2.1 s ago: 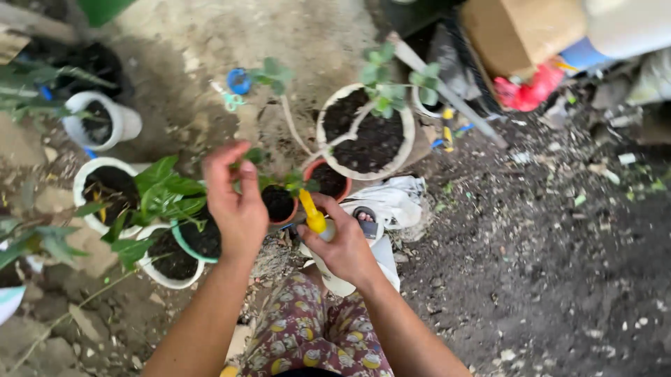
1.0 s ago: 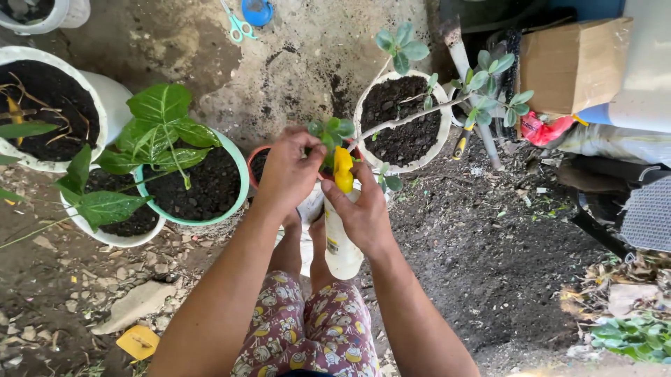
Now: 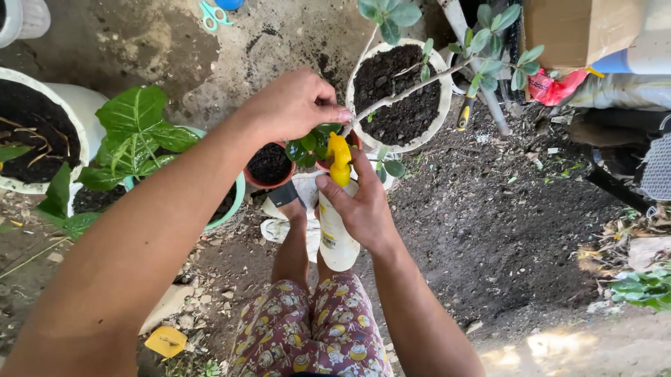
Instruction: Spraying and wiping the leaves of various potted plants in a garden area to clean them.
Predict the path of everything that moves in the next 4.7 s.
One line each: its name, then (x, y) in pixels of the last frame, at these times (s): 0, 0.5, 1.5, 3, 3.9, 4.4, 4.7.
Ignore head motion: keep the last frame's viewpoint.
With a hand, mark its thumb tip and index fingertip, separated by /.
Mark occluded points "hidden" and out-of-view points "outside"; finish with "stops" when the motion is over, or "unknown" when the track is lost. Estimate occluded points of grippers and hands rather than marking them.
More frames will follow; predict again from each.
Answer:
white spray bottle with yellow nozzle: (339, 204) (341, 212) (339, 217) (329, 221) (367, 214) (370, 215) (395, 229)
left hand: (348, 120)/(331, 117) (296, 90)/(311, 93) (311, 141)/(321, 144) (305, 130)/(310, 119) (328, 154)/(320, 123) (347, 147)/(339, 136) (361, 176)/(353, 169)
right hand: (320, 177)/(328, 149) (317, 195)/(331, 163) (313, 201)/(327, 172) (314, 199)/(331, 174) (346, 197)/(360, 175) (348, 200)/(362, 172) (377, 218)/(393, 189)

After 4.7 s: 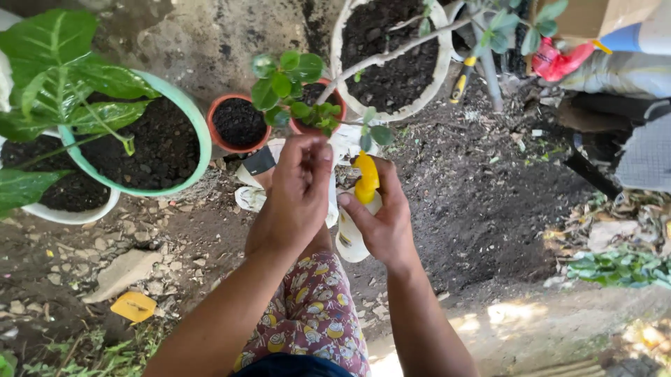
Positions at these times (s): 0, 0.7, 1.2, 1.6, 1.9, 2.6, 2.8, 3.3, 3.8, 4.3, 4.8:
white spray bottle with yellow nozzle: (359, 207) (387, 209) (384, 207) (386, 216) (388, 219) (401, 198) (416, 127) (395, 75) (369, 96) (372, 84) (371, 86)
left hand: (323, 146)/(315, 137) (380, 115)/(387, 107) (381, 119)/(384, 84) (373, 131)/(364, 103) (375, 144)/(379, 114) (373, 123)/(355, 81) outside outside outside outside outside
right hand: (339, 194)/(359, 163) (363, 195)/(382, 164) (361, 191)/(380, 163) (361, 200)/(381, 168) (361, 205)/(383, 171) (375, 175)/(398, 132) (383, 100)/(409, 37) (353, 41)/outside (327, 73)/(343, 25) (335, 64)/(351, 19) (332, 62)/(350, 22)

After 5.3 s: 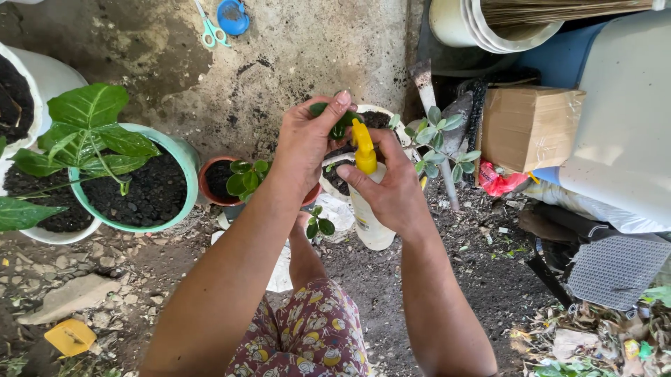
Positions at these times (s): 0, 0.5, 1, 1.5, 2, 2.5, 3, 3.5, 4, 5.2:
white spray bottle with yellow nozzle: (370, 188) (368, 189) (366, 187) (363, 188) (360, 187) (360, 185) (364, 188) (371, 200) (426, 215) (440, 220)
left hand: (343, 97)/(348, 109) (347, 93)/(356, 102) (343, 83)/(353, 100) (318, 76)/(352, 83) (349, 97)/(354, 102) (340, 78)/(345, 106) (334, 77)/(346, 98) (357, 94)/(345, 76) (442, 132)/(438, 111) (452, 135)/(444, 115)
right hand: (338, 170)/(357, 137) (337, 166)/(358, 138) (337, 162)/(356, 135) (333, 166)/(352, 135) (334, 159)/(352, 137) (332, 156)/(352, 130) (337, 158)/(359, 134) (346, 177)/(366, 152) (414, 185)/(441, 165) (422, 189)/(446, 167)

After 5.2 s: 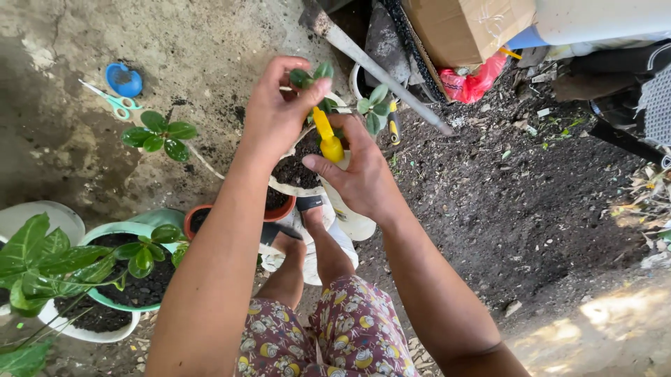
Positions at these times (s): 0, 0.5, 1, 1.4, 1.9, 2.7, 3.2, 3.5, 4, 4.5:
white spray bottle with yellow nozzle: (344, 181) (344, 175) (345, 172) (364, 182) (374, 181) (376, 180) (377, 204) (381, 202) (384, 207) (387, 200)
left hand: (323, 86)/(307, 71) (311, 60)/(316, 67) (318, 56)/(320, 71) (311, 91)/(311, 101) (354, 97)/(352, 89) (361, 49)/(350, 77) (354, 130)/(341, 117) (368, 94)/(357, 110) (371, 102)/(363, 107) (363, 112)/(352, 107)
right hand: (304, 161)/(325, 125) (305, 152)/(327, 123) (309, 150)/(334, 123) (332, 162)/(352, 136) (339, 163)/(357, 130) (341, 158)/(364, 129) (357, 178)/(371, 155) (360, 173)/(376, 152) stops

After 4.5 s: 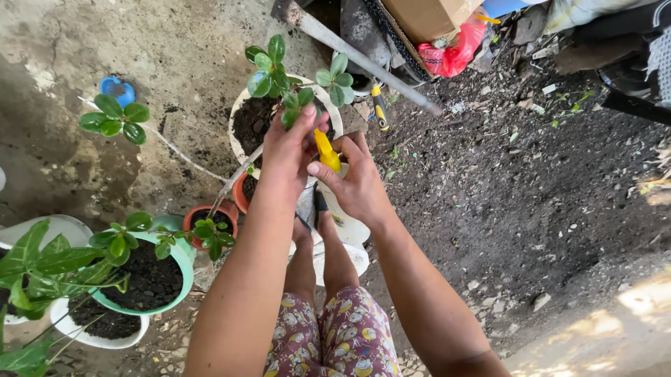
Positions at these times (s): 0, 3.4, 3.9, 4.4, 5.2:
white spray bottle with yellow nozzle: (339, 190) (297, 164) (307, 156) (356, 167) (365, 167)
right hand: (309, 170)/(327, 148) (273, 143)/(293, 111) (285, 135)/(305, 107) (331, 150)/(352, 119) (332, 145)/(353, 118)

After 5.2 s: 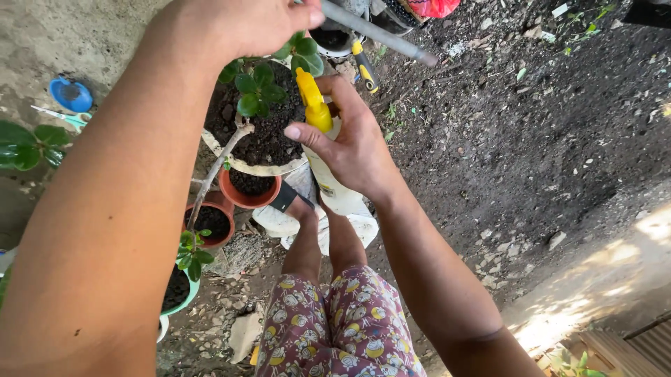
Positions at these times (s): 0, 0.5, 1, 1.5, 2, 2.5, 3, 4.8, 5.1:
white spray bottle with yellow nozzle: (329, 149) (338, 144) (344, 151) (344, 147) (349, 156) (341, 159) (291, 134) (284, 155) (274, 198)
left hand: (313, 9)/(301, 13) (283, 36)/outside (323, 64)/(311, 41) (331, 52)/(314, 39) (293, 58)/(306, 82) (297, 92)/(310, 77) (214, 66)/(230, 67) (150, 57)/(169, 51) (230, 180)/(227, 175)
right hand: (283, 129)/(306, 88) (299, 122)/(325, 90) (303, 133)/(324, 92) (303, 128)/(325, 97) (305, 144)/(322, 104) (301, 152)/(314, 112) (243, 125)/(259, 92) (252, 140)/(264, 113) (242, 186)/(248, 155)

